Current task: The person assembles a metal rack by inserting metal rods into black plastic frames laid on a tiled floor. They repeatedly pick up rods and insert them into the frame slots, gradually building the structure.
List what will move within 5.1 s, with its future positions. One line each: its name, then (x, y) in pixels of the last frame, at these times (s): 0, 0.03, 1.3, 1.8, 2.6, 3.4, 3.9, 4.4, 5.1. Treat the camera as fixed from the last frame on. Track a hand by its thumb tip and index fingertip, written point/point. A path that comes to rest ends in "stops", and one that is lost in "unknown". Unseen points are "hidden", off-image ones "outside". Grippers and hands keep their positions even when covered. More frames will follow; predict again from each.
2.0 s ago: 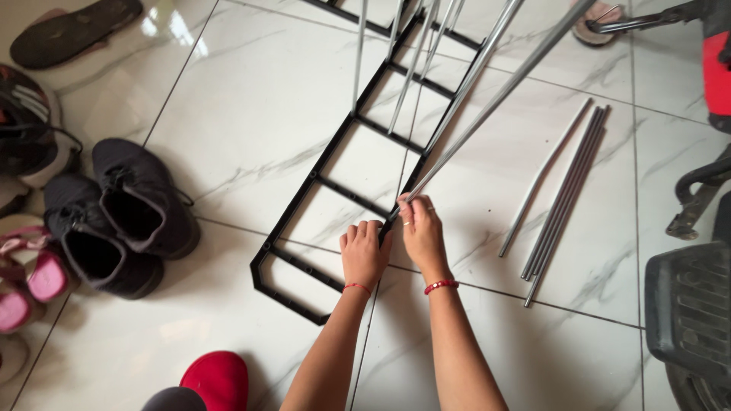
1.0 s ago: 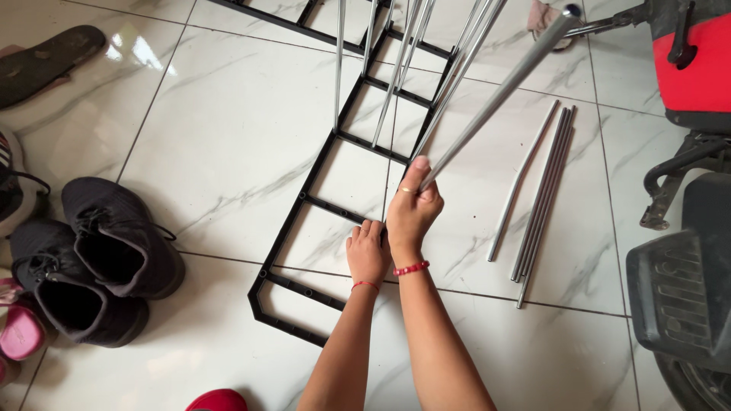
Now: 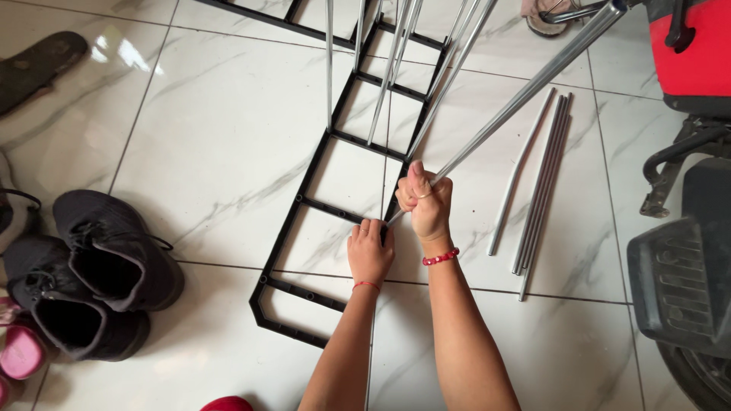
straight silver metal rod: (503, 116) (503, 116) (469, 118) (470, 117) (471, 125) stops
slightly bent silver metal rod: (517, 170) (517, 170) (517, 170) (517, 170) (517, 170) (511, 166) (504, 174) (486, 178) (501, 168)
left hand: (390, 229)/(383, 230) (390, 229)/(383, 230) (391, 226)/(383, 228) (390, 225)/(382, 228) (391, 220)/(384, 222) (391, 215)/(384, 221) (397, 205)/(389, 212) (402, 220)/(390, 204) (479, 190)/(488, 193)
right hand: (421, 162)/(427, 200) (421, 162)/(427, 200) (408, 158)/(416, 197) (409, 160)/(405, 186) (473, 229)/(480, 222) (476, 234)/(489, 231) (457, 246)/(471, 242) (444, 252)/(453, 249) (424, 272)/(433, 259)

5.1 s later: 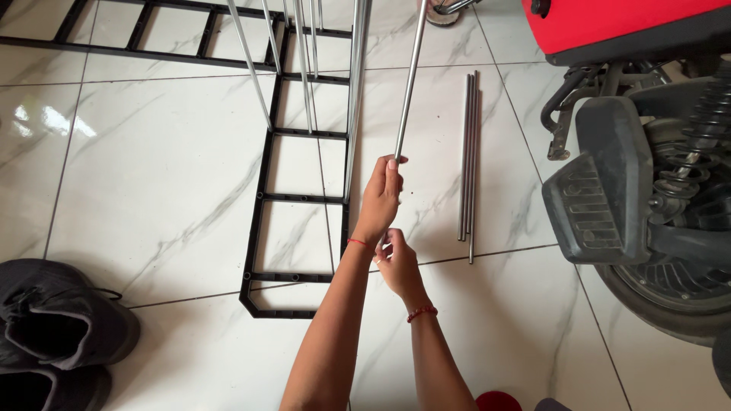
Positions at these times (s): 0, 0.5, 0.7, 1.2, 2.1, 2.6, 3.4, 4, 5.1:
slightly bent silver metal rod: (401, 137) (448, 170) (452, 179) (434, 197) (408, 208) (406, 208) (408, 204) (371, 213) (265, 117)
left hand: (394, 163)/(406, 165) (416, 205)/(414, 209) (417, 219)/(409, 219) (385, 229)/(399, 243) (390, 228)/(385, 245) (390, 228)/(384, 248) (367, 234)/(375, 252) (351, 228)/(345, 234) (295, 231)/(292, 221)
right hand: (376, 253)/(382, 240) (447, 172)/(432, 161) (459, 169)/(442, 162) (465, 154)/(438, 160) (442, 166)/(419, 193) (442, 166)/(418, 197) (447, 150)/(430, 163) (411, 176)/(404, 171) (303, 154)/(312, 161)

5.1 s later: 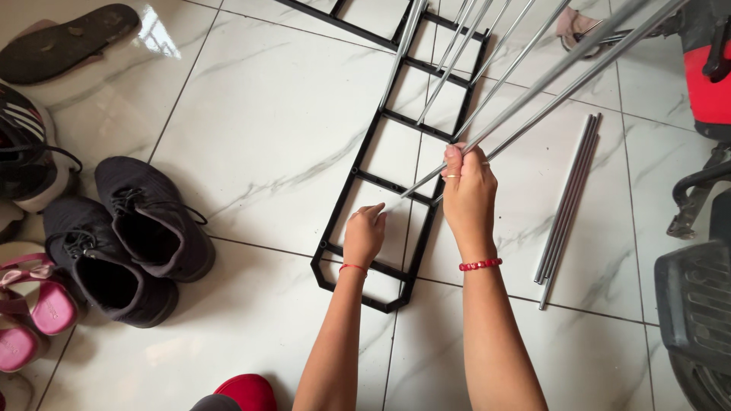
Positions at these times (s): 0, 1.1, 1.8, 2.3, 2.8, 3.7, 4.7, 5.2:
slightly bent silver metal rod: (512, 110) (533, 114) (484, 90) (473, 77) (490, 80) (526, 99) (528, 108) (488, 76)
left hand: (385, 214)/(383, 204) (397, 196)/(396, 184) (401, 192)/(399, 188) (401, 193)/(399, 189) (402, 194)/(398, 191) (381, 199)/(391, 187) (380, 197)/(389, 196) (398, 187)/(393, 184)
right hand: (450, 147)/(450, 156) (446, 151)/(446, 157) (428, 140)/(430, 145) (428, 128)/(436, 121) (448, 99)/(438, 126) (467, 107)/(462, 134) (476, 109)/(471, 137) (442, 88)/(439, 131)

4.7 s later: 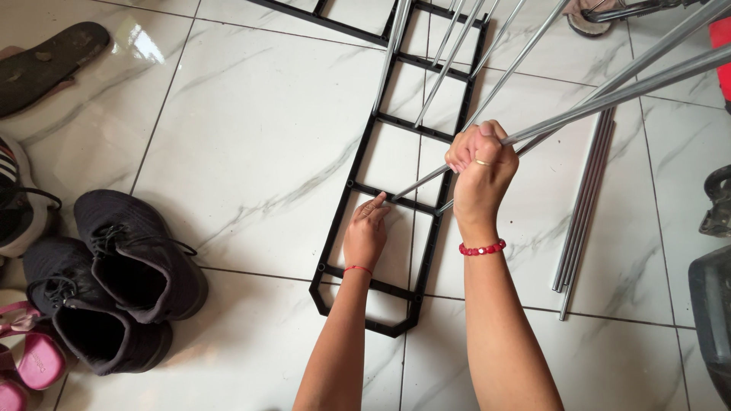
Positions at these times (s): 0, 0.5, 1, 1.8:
slightly bent silver metal rod: (548, 124) (497, 86) (489, 81) (486, 82)
left hand: (379, 213)/(388, 211) (398, 201)/(392, 198) stops
right hand: (484, 127)/(480, 159) (442, 103)/(441, 151) (439, 98)/(432, 135) (439, 98)/(436, 143)

